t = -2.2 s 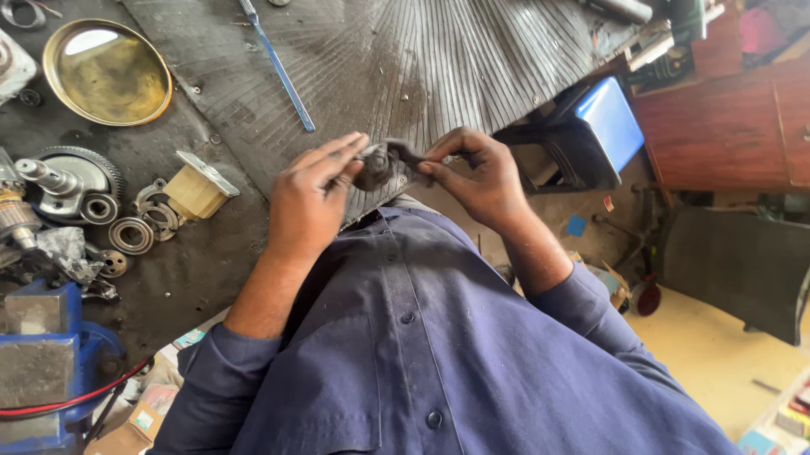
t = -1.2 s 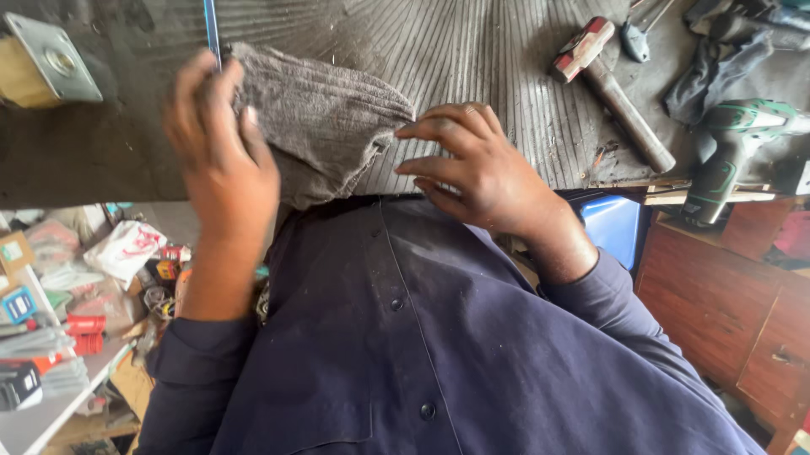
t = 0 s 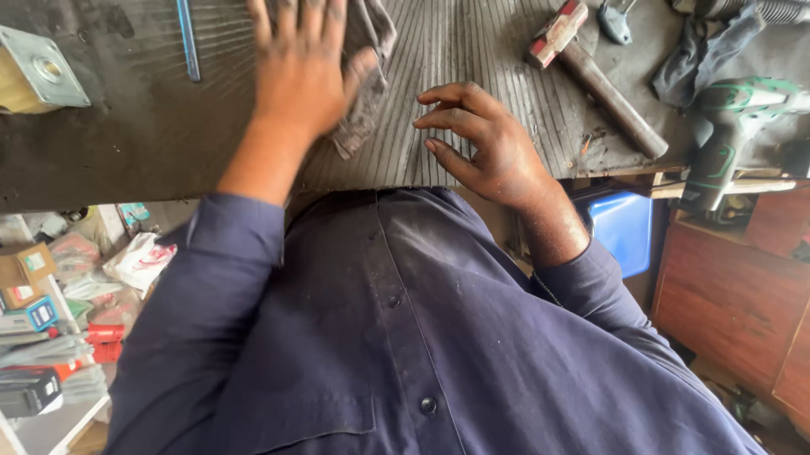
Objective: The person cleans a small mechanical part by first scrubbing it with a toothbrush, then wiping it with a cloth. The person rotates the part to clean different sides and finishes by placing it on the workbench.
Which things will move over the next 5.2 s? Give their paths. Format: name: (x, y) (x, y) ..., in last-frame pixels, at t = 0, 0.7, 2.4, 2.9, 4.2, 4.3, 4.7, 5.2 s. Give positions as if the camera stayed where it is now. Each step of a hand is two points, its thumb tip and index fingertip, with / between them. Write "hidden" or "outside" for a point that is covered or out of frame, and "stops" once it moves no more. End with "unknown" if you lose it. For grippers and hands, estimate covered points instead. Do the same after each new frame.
grey cloth rag: (364, 76) (365, 107) (299, 101) (300, 102) (301, 108) (301, 110) (313, 108) (309, 118)
red plastic motor housing: hidden hidden outside (445, 31) hidden hidden hidden hidden
red-headed hammer: (591, 76) (591, 76) (591, 76) (591, 76) (591, 76) (591, 76) (601, 75) (648, 73)
left hand: (376, 53)/outside (349, 154)/(358, 108) (319, 148)/(304, 118) (314, 143)/(302, 119) (317, 156)/(308, 122) (311, 150)/(300, 109) (331, 131)/(313, 93) (323, 144)/(323, 122)
right hand: (430, 147)/(418, 126) (425, 128)/(433, 61) outside (458, 100)/(477, 100) unknown

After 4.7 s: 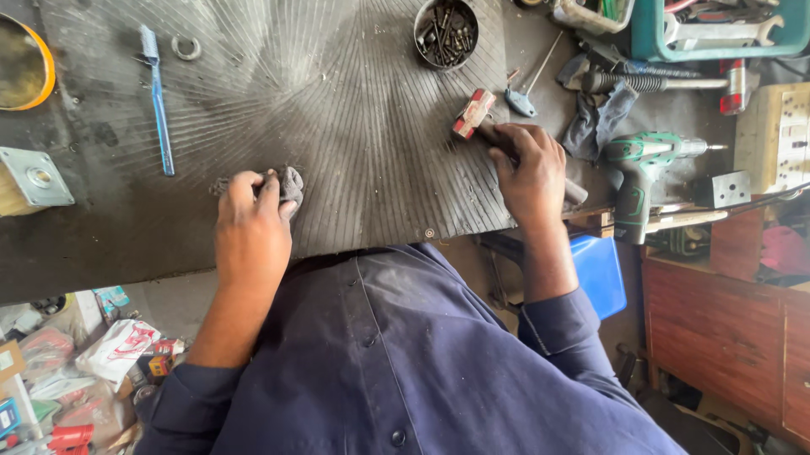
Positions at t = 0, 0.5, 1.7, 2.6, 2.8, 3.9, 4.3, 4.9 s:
grey cloth rag: (276, 188) (272, 197) (225, 205) (205, 199) (218, 217) (199, 212) (206, 192) (174, 192)
red-headed hammer: (509, 143) (543, 139) (532, 130) stops
small round tin of screws: (445, 33) (445, 33) (294, 154) (267, 153) stops
blue toothbrush: (158, 101) (158, 101) (163, 67) (172, 94) stops
left hand: (293, 206)/(275, 176) (285, 218)/(284, 199) (203, 99)/(176, 67) (176, 202)/(184, 202) (189, 202)/(213, 197) (172, 193)/(158, 188) (208, 211)/(192, 197) (152, 207)/(141, 200)
right hand: (492, 151)/(501, 127) (482, 99)/(502, 75) (301, 177)/(307, 133) (260, 202)/(261, 184) (231, 220)/(229, 204) (169, 173)/(154, 151) unknown

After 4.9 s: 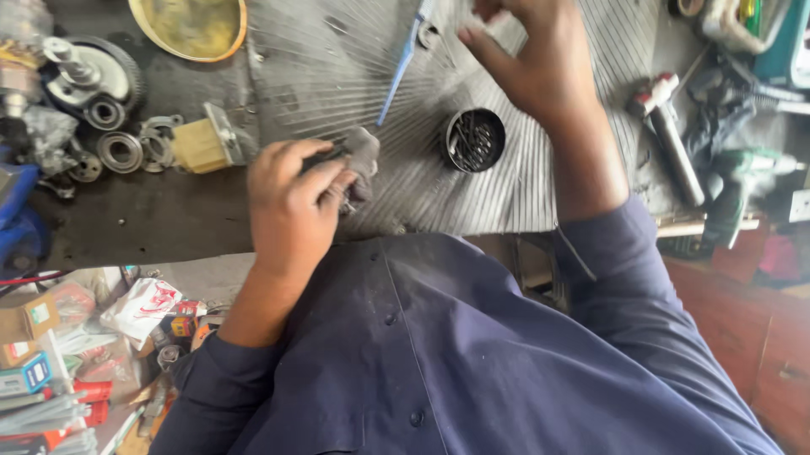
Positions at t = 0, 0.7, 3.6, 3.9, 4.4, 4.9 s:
grey cloth rag: (358, 164) (367, 196) (346, 175) (358, 186) (372, 183) (363, 193)
thin dark screw: hidden hidden hidden hidden (449, 179) (416, 186)
left hand: (347, 179)/(337, 171) (381, 174)/(394, 167) (326, 152)/(362, 146) (357, 164)/(377, 162) (389, 185)/(376, 159) (370, 175)/(366, 165)

